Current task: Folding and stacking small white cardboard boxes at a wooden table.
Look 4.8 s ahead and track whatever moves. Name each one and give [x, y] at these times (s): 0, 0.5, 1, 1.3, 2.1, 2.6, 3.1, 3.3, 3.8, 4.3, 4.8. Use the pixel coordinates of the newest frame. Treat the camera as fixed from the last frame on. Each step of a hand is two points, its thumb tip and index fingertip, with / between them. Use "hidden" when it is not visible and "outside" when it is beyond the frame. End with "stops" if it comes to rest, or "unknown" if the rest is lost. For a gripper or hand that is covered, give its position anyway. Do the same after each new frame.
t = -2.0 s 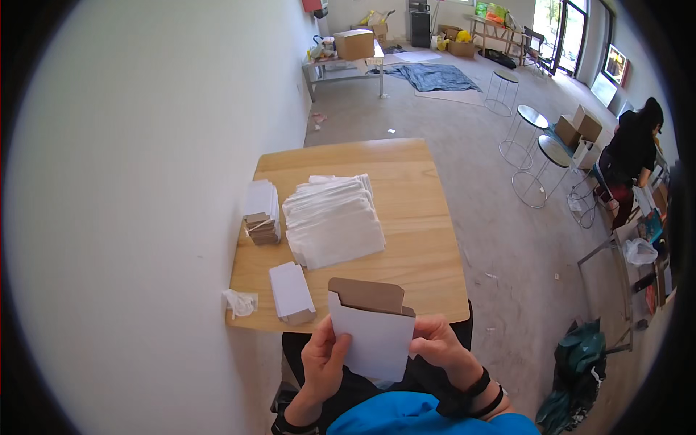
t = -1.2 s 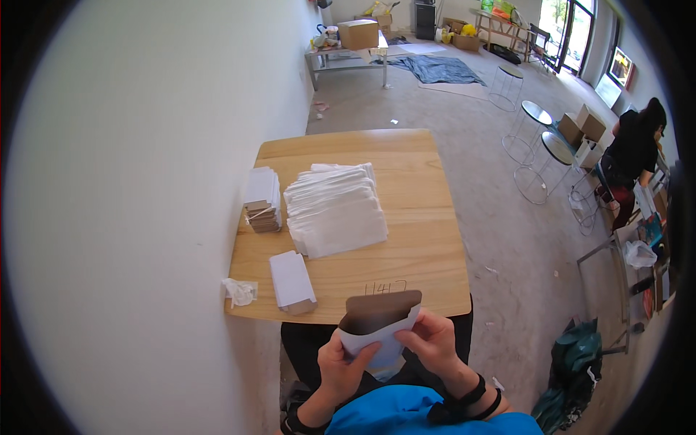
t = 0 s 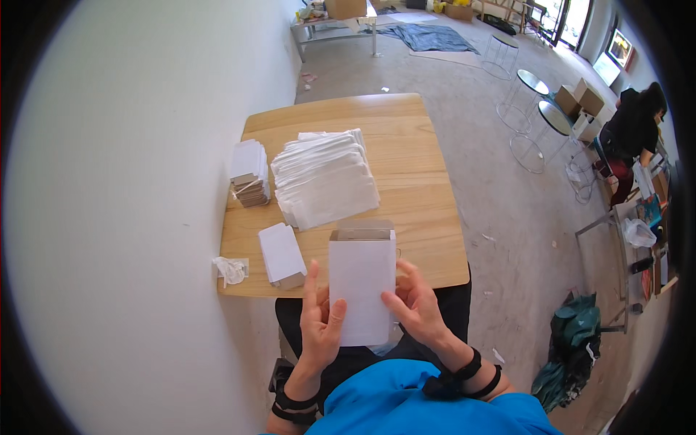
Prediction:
small white cardboard box: [362, 288] [373, 317] [368, 363] [373, 374] [358, 342] [364, 337] [364, 320] [373, 311] [374, 314] [369, 307] [375, 331]
left hand: [339, 297]/[328, 269] [360, 329]/[341, 306] [353, 338]/[352, 334] [361, 355]/[362, 352] [352, 348]/[348, 331] [362, 344]/[317, 297] [356, 337]/[330, 286] [344, 344]/[310, 282] [391, 326]/[347, 281] [383, 315]/[326, 283] [345, 320]/[334, 299]
right hand: [383, 293]/[380, 278] [397, 308]/[404, 278] [391, 332]/[394, 324] [399, 329]/[390, 324] [388, 343]/[389, 344] [391, 313]/[403, 275] [391, 295]/[393, 270] [407, 277]/[416, 250] [371, 301]/[352, 300] [398, 300]/[405, 275] [399, 311]/[417, 283]

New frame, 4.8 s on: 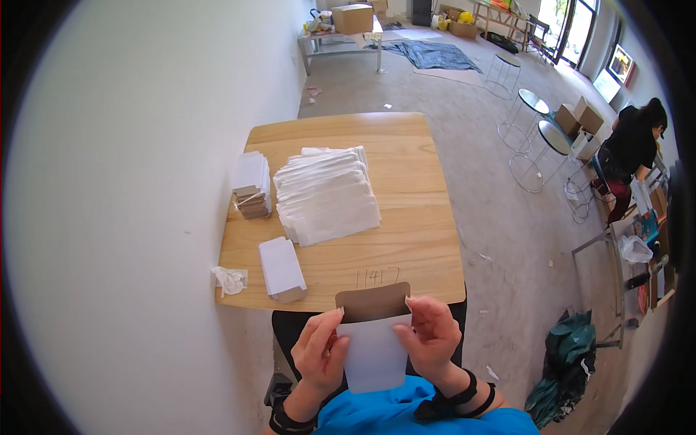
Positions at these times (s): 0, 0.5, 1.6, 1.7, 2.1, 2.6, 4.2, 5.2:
small white cardboard box: [374, 344] [376, 381] [380, 391] [380, 392] [379, 392] [379, 392] [382, 386] hidden
left hand: [345, 333]/[335, 312] [356, 357]/[353, 352] [363, 369]/[366, 359] [364, 368]/[367, 357] [360, 367]/[365, 356] [364, 368]/[369, 359] [380, 381]/[370, 352] [370, 348]/[366, 329]
right hand: [398, 326]/[417, 298] [398, 350]/[400, 342] [397, 360]/[388, 354] [397, 360]/[388, 353] [395, 365]/[388, 355] [394, 363]/[388, 358] [401, 362]/[395, 343] [403, 337]/[399, 327]

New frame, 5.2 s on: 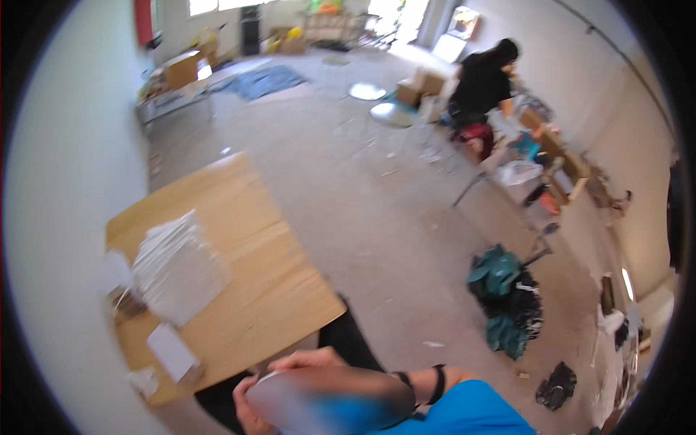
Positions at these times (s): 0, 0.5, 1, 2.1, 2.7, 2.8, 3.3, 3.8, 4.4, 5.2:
small white cardboard box: hidden [287, 399] [290, 409] [310, 410] [314, 401] [309, 401] [297, 393] [288, 394] [294, 403] [248, 378]
left hand: [266, 395]/[256, 379] [270, 393]/[262, 379] [266, 393]/[260, 380] [288, 398]/[282, 382] [293, 397]/[283, 379] [288, 395]/[275, 377] [282, 389]/[271, 376] [280, 391]/[270, 376] [282, 391]/[274, 378] [286, 372]/[211, 363]
right hand: [288, 375]/[282, 367] [301, 369]/[292, 367] [293, 380]/[283, 368] [297, 388]/[285, 376] [302, 374]/[292, 366] [299, 370]/[288, 363] [297, 368]/[286, 362] [298, 374]/[281, 361] [299, 379]/[289, 372] [273, 384]/[264, 376]

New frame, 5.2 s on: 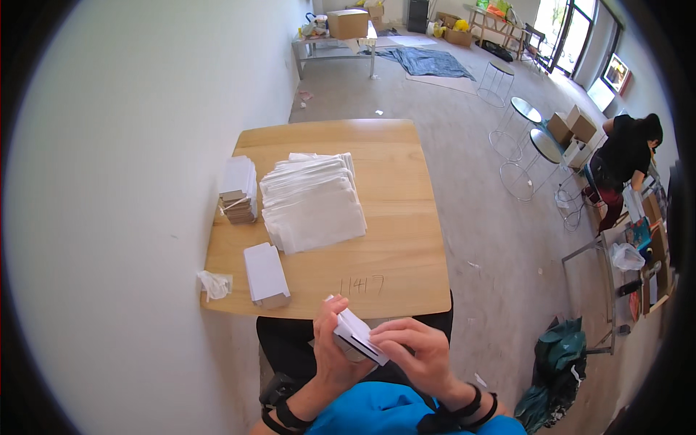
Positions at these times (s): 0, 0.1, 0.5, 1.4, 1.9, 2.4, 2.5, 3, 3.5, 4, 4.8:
small white cardboard box: [357, 337] [355, 337] [354, 341] [366, 335] [377, 344] [372, 336] [372, 337] [377, 335] [378, 374] [372, 403] [353, 331]
left hand: [388, 344]/[330, 310] [386, 342]/[336, 314] [377, 343]/[346, 315] [381, 341]/[354, 303] [390, 354]/[365, 310] [389, 343]/[350, 306] [388, 341]/[349, 307] [392, 343]/[350, 302] [373, 357]/[361, 333] [368, 383]/[364, 365] [327, 358]/[308, 270]
right hand: [380, 352]/[376, 342] [379, 351]/[372, 341] [372, 351]/[368, 336] [384, 334]/[379, 325] [391, 344]/[383, 333] [397, 335]/[403, 327] [396, 335]/[402, 327] [387, 340]/[398, 318] [399, 353]/[397, 334] [387, 380]/[389, 366] [415, 349]/[399, 353]

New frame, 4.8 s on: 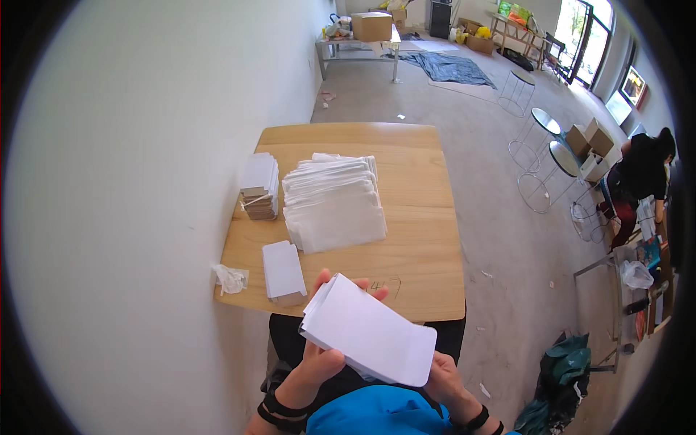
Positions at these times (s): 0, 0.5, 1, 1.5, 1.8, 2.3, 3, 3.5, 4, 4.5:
small white cardboard box: [368, 332] [372, 336] [393, 399] [382, 405] [385, 410] [387, 413] [391, 408] [393, 405] [390, 399] [392, 398]
left hand: [345, 358]/[328, 270] [356, 379]/[317, 288] [318, 380]/[371, 349] [339, 411]/[337, 369] [359, 422]/[357, 374] [376, 422]/[376, 380] [383, 418]/[378, 368] [381, 412]/[365, 365] [387, 409]/[366, 349] [386, 401]/[373, 352]
right hand: [426, 353]/[410, 356] [456, 327]/[407, 331] unknown

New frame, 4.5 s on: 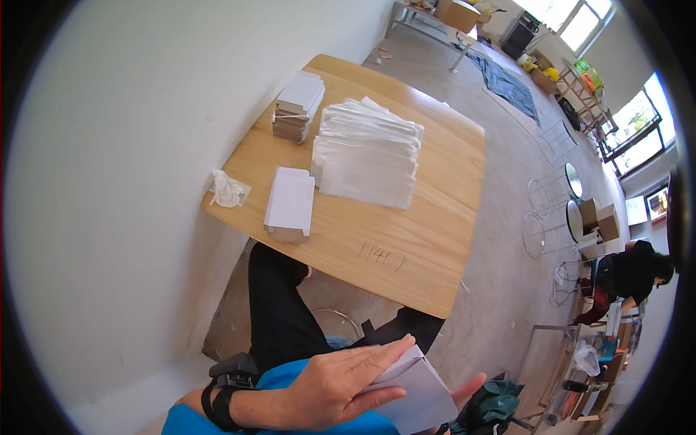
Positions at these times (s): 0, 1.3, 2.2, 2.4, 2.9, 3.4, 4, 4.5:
small white cardboard box: [413, 391] hidden [403, 344] [381, 313] [367, 304] [399, 275] [404, 274] [421, 297]
left hand: [400, 392]/[411, 336] [398, 400]/[400, 338] [379, 317]/[380, 293] [355, 285]/[365, 277] [352, 284]/[365, 286] [341, 264]/[336, 254] [369, 284]/[360, 246] [350, 289]/[341, 236]

